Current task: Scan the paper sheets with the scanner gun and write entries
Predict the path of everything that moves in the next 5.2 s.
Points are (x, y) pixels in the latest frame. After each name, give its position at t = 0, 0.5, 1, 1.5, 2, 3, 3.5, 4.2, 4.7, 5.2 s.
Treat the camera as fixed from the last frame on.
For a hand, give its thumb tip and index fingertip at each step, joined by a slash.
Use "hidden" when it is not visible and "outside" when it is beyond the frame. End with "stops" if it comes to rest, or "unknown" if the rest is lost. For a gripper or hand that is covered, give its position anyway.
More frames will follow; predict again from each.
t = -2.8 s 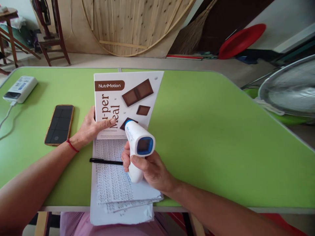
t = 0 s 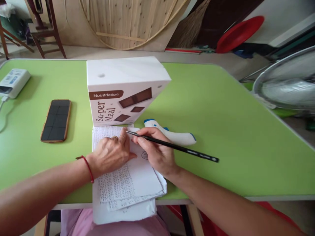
black pen: (172, 146) (163, 126) (161, 130) (162, 129) (160, 129) (159, 130) (160, 129) stops
left hand: (133, 155)/(125, 139) (134, 157)/(125, 143) (133, 157)/(125, 143) (136, 169)/(124, 148) (135, 169)/(126, 144) (134, 169)/(125, 143) (135, 168)/(124, 143) (134, 168)/(124, 145) (134, 168)/(124, 144) (134, 168)/(125, 142)
right hand: (139, 137)/(139, 135) (132, 128)/(134, 127) (133, 127)/(135, 131) (133, 127)/(135, 131) (132, 128)/(133, 132) (131, 128)/(134, 132) (132, 127)/(134, 131) stops

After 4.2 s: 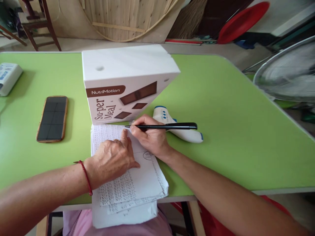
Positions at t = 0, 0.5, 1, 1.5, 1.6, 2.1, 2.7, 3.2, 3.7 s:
black pen: (162, 126) (162, 126) (164, 125) (164, 125) (164, 125) (164, 126) (163, 125) (203, 149) (135, 150)
left hand: (135, 166)/(124, 142) (135, 166)/(124, 141) (134, 166)/(125, 139) (135, 166)/(125, 140) (135, 166)/(124, 139) (134, 166)/(124, 140) (135, 166)/(124, 140) (142, 155)/(128, 145) unknown
right hand: (132, 125)/(134, 129) (132, 125)/(135, 129) (134, 124)/(136, 128) (134, 124)/(136, 128) (135, 124)/(137, 128) (135, 124)/(136, 128) (135, 124)/(136, 128) (156, 122)/(154, 120) (154, 132)/(145, 136)

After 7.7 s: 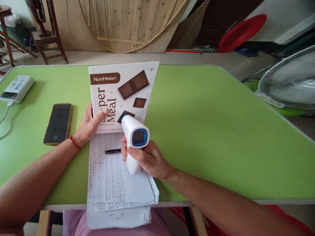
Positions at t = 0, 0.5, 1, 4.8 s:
white and blue scanner gun: (135, 141) (136, 141) (136, 140) (165, 127)
black pen: (117, 151) (117, 151) (117, 151) (156, 141)
right hand: (125, 149)/(127, 150) (125, 147)/(125, 146) (128, 149)/(133, 152) (131, 135)/(133, 139)

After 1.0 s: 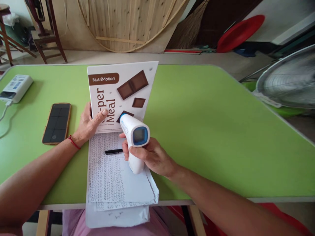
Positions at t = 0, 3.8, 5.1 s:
white and blue scanner gun: (135, 140) (164, 126) (164, 126)
black pen: (118, 151) (155, 140) (156, 140)
left hand: (106, 111)/(103, 106) (132, 156)/(124, 140) (130, 158)/(122, 139)
right hand: (127, 149)/(132, 152) (130, 135)/(132, 138) (131, 135)/(133, 138)

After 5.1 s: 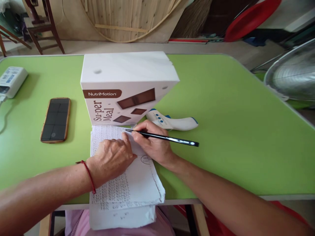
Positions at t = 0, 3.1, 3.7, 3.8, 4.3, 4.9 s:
white NutriMotion Super Meal box: (125, 88) (125, 88) (125, 88) (125, 88) (122, 90) (129, 95)
black pen: (162, 137) (170, 141) (127, 162) (123, 156) stops
left hand: (133, 155)/(124, 135) (132, 152)/(124, 136) (120, 139)/(118, 141) (124, 137)/(121, 140) (116, 112)/(101, 91) (116, 111)/(109, 102)
right hand: (134, 131)/(136, 135) (138, 131)/(139, 133) (141, 148)/(138, 151) (139, 151)/(135, 150) (135, 158)/(133, 151) (134, 157)/(131, 150)

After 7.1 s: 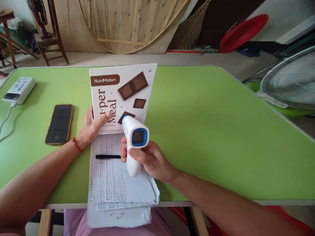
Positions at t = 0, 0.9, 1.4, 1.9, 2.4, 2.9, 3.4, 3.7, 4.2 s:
white and blue scanner gun: (135, 142) (135, 142) (135, 142) (142, 137) (164, 120) (159, 123) (167, 124) stops
black pen: (113, 157) (113, 157) (113, 157) (113, 157) (113, 157) (113, 157) (113, 157) (121, 159) (137, 146)
left hand: (111, 112)/(106, 107) (111, 112)/(105, 107) (110, 111)/(106, 110) (110, 112)/(105, 107) (107, 114)/(103, 101) (105, 112)/(104, 100) (107, 114)/(86, 95) (109, 121)/(93, 113) (116, 136)/(121, 137)
right hand: (127, 150)/(125, 150) (129, 150)/(125, 150) (128, 149)/(126, 149) (133, 146)/(134, 145) (167, 128)/(161, 118) (166, 129)/(156, 124) (142, 145)/(140, 144) (133, 154)/(139, 162) (157, 142)/(159, 152)

